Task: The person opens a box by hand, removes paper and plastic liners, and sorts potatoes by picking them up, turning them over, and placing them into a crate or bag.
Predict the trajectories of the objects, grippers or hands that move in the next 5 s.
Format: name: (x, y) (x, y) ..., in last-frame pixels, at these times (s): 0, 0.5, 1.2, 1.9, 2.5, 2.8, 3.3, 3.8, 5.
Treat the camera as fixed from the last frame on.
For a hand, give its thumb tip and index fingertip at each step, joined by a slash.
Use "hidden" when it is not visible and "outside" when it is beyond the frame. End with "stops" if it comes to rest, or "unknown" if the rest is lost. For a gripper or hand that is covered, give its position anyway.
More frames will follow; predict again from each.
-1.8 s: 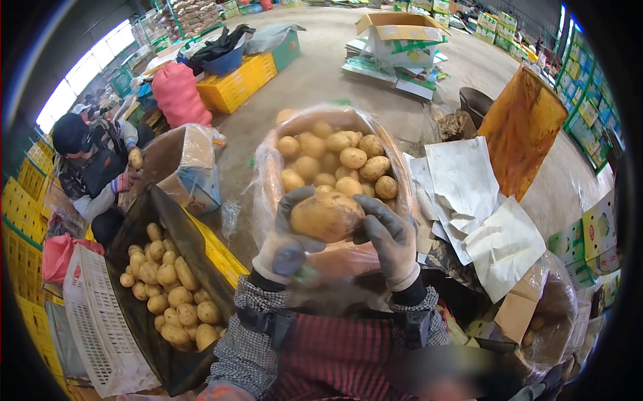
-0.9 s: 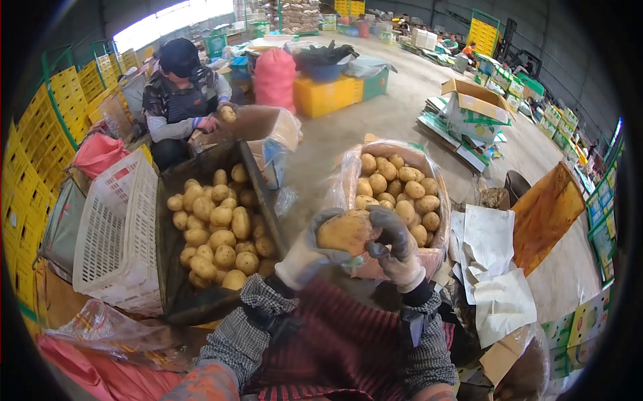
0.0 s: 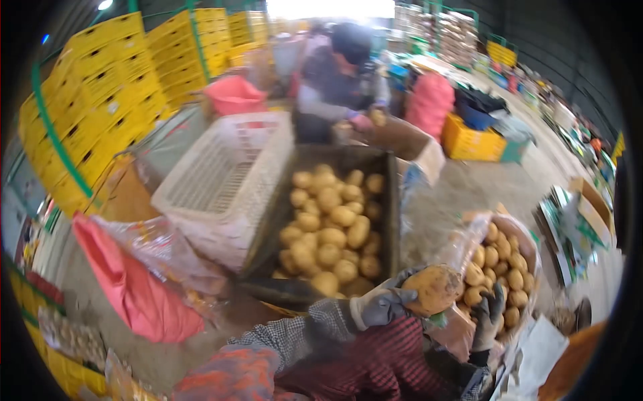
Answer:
large blemished potato: (432, 290) (274, 241) (231, 286) (155, 256) hidden hidden hidden hidden hidden
smooth oblong potato: (500, 296) (500, 296) (500, 296) (500, 296) (500, 296) (500, 296) (513, 292) (497, 327) (470, 311)
left hand: (410, 298)/(425, 273) (260, 265)/(269, 226) (212, 291)/(227, 271) (165, 258)/(151, 252) (227, 302)/(226, 291) (307, 353)/(308, 347) (323, 344)/(320, 343) (347, 339)/(354, 342) (471, 320)/(479, 290)
right hand: (483, 303)/(498, 284) (486, 310)/(490, 303) (489, 314)/(485, 315) (488, 310)/(490, 303) (523, 322)/(525, 313) (512, 315)/(520, 306) (516, 294)/(516, 288) (481, 341)/(512, 308) (528, 316)/(529, 307)

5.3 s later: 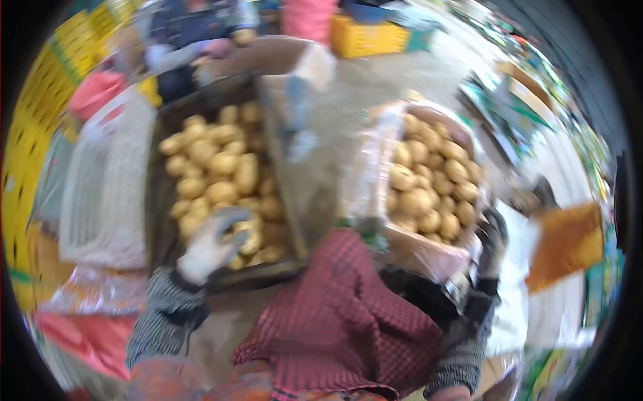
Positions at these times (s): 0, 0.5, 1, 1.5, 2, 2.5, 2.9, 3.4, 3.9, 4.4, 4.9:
oval yellow potato: (415, 203) (411, 199) (406, 194) (407, 211) (409, 230) (417, 254) (418, 257) (412, 261) (413, 261) (281, 199) hidden
left hand: (252, 235)/(251, 214) (470, 229)/(473, 222) (456, 199)/(463, 200) (417, 168)/(449, 181) (446, 195)/(451, 194) (453, 199)/(466, 205) (461, 198)/(472, 209) (458, 219)/(457, 189) (458, 217)/(454, 189) (323, 183)/(334, 165) (470, 230)/(464, 177)
right hand: (492, 224)/(492, 209) (441, 231)/(453, 218) (462, 218)/(463, 201) (427, 219)/(434, 208) (472, 220)/(485, 199) (470, 233)/(479, 192) (489, 219)/(478, 200) (490, 228)/(486, 195) (471, 233)/(484, 195) (501, 212)/(474, 198) (483, 236)/(487, 198)

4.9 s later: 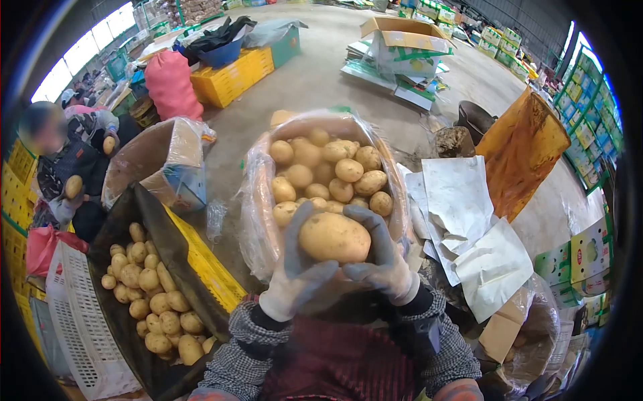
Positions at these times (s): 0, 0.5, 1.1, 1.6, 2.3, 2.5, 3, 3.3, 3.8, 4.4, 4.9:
very large oval potato: (335, 239) (329, 236) (327, 241) (327, 242) (285, 309) (196, 353) (132, 386) (114, 388) outside hidden hidden
left hand: (331, 269)/(303, 209) (336, 268)/(310, 212) (326, 260)/(309, 220) (325, 261)/(310, 220) (307, 341)/(263, 281) (229, 367)/(172, 345) (161, 394)/(111, 380) (111, 400)/(104, 371) outside/(114, 397) (97, 358)/(93, 349) (207, 307)/(200, 282)
right hand: (348, 270)/(350, 210) (337, 268)/(346, 207) (333, 272)/(346, 207) (333, 271)/(347, 206) (370, 234)/(362, 211) (391, 225)/(386, 215) (387, 228)/(387, 222) (390, 220)/(390, 214) (373, 214)/(371, 211) (383, 224)/(383, 219) (310, 226)/(327, 209)

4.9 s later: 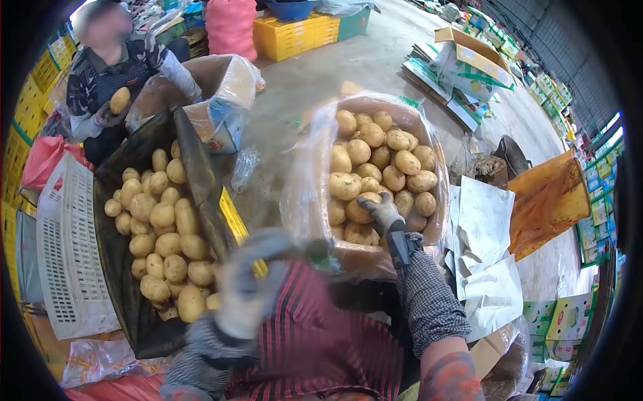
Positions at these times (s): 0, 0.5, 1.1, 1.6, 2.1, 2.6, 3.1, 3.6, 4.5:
speckled oval potato: (363, 208) (401, 226) (398, 237) (381, 257) (194, 284) (210, 295) stops
dirt-spotted round potato: hidden hidden hidden hidden (360, 231) (363, 203) (378, 235) (377, 241) (372, 236)
left hand: (273, 270)/(273, 239) (407, 245)/(395, 201) (405, 246)/(372, 185) (383, 292)/(367, 228) (209, 282)/(205, 263) (357, 226)/(338, 197) (384, 242)/(377, 217) (383, 241)/(381, 220) (352, 223)/(379, 223)
right hand: (360, 205)/(376, 192) (420, 252)/(421, 209) (406, 263)/(417, 207) (406, 256)/(401, 226) (391, 220)/(394, 200) (368, 212)/(362, 187) (396, 244)/(407, 205) (415, 220)/(405, 212) (390, 240)/(396, 211)

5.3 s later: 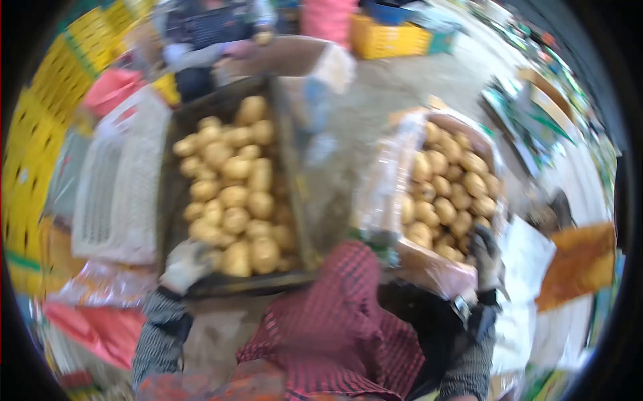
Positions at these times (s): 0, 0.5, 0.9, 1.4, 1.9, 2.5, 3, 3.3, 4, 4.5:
broad yellow potato: hidden hidden hidden (476, 194) (443, 227) (449, 243) (192, 250) (191, 259) stops
large oblong potato: hidden (409, 211) (409, 211) (409, 211) (409, 211) (409, 211) (409, 211) (409, 211) (461, 227) (455, 233)
left hand: (216, 260)/(212, 243) (470, 272)/(477, 261) (448, 234)/(453, 233) (441, 224)/(444, 214) (444, 241)/(450, 221) (446, 259)/(449, 228) (201, 256)/(189, 234) (333, 245)/(334, 217) (431, 219)/(435, 207) (457, 254)/(452, 203)
right hand: (477, 241)/(479, 229) (414, 221)/(421, 198) (426, 202)/(433, 186) (477, 214)/(486, 195) (478, 252)/(481, 233) (476, 245)/(475, 229) (478, 240)/(477, 228) (445, 234)/(451, 219) (475, 225)/(459, 218) (459, 259)/(479, 220)

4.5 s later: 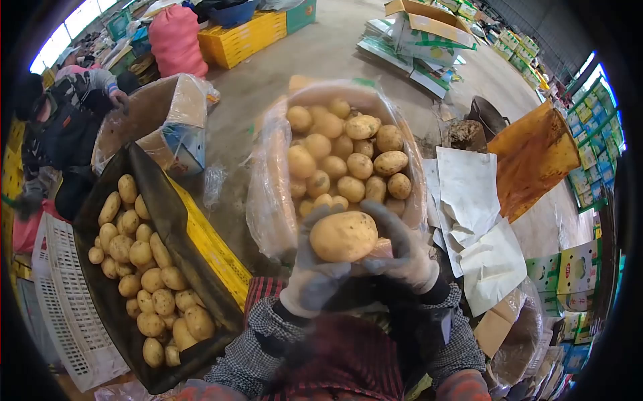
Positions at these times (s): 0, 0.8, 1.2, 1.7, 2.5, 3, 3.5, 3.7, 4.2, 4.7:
large oblong potato: (344, 237) (240, 324) (170, 305) (206, 316) (209, 317) (209, 317) (209, 317) (209, 317) (209, 317) hidden
round brownish potato: hidden (330, 231) (330, 231) (330, 231) (357, 189) (374, 250) (355, 241) (355, 243) hidden hidden
left hand: (350, 266)/(325, 205) (246, 340)/(226, 293) (186, 317)/(168, 291) (221, 324)/(199, 294) (204, 306)/(172, 272) (382, 263)/(368, 221) (342, 228)/(357, 209) (344, 248)/(349, 219) (183, 307)/(172, 285) (320, 258)/(309, 220)
right hand: (361, 264)/(373, 202) (373, 232)/(364, 218) (370, 224)/(363, 214) (386, 218)/(379, 210) (364, 206)/(359, 186) (395, 267)/(371, 228) (385, 248)/(385, 202) (380, 232)/(376, 206) (376, 221)/(371, 208) (312, 188)/(312, 171)

